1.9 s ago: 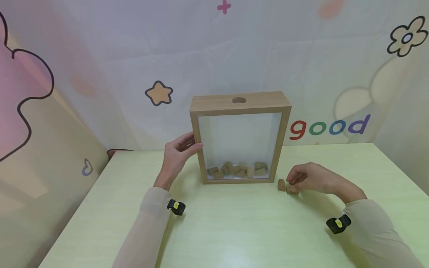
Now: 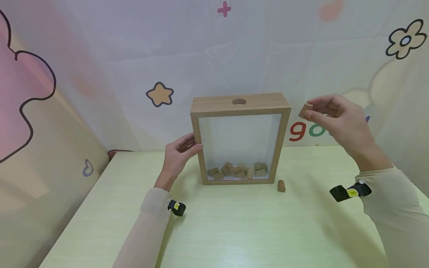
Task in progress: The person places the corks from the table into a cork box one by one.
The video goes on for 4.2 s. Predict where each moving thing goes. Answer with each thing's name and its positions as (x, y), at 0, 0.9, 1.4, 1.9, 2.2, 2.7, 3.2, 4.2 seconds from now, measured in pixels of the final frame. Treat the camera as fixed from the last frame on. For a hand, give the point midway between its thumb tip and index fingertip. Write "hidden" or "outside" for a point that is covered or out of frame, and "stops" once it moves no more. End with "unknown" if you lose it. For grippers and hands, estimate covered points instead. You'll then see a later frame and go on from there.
small tan cork: (306, 111) (249, 92) (242, 94) (239, 127) hidden hidden hidden hidden
right hand: (302, 112) (249, 94) (243, 96) (242, 99) (250, 96) (292, 101) (298, 135) (280, 170)

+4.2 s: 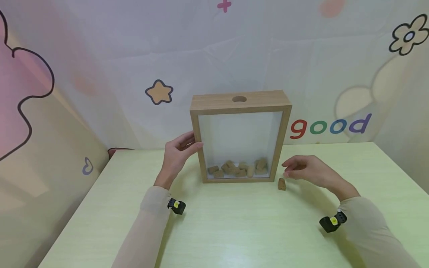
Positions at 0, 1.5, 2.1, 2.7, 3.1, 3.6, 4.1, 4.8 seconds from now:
small tan cork: (282, 184) (282, 182) (290, 150) (303, 91) (272, 82) (243, 90) (236, 93) (235, 96)
right hand: (281, 168) (278, 177) (287, 147) (298, 94) (272, 84) (244, 91) (239, 96) (237, 99)

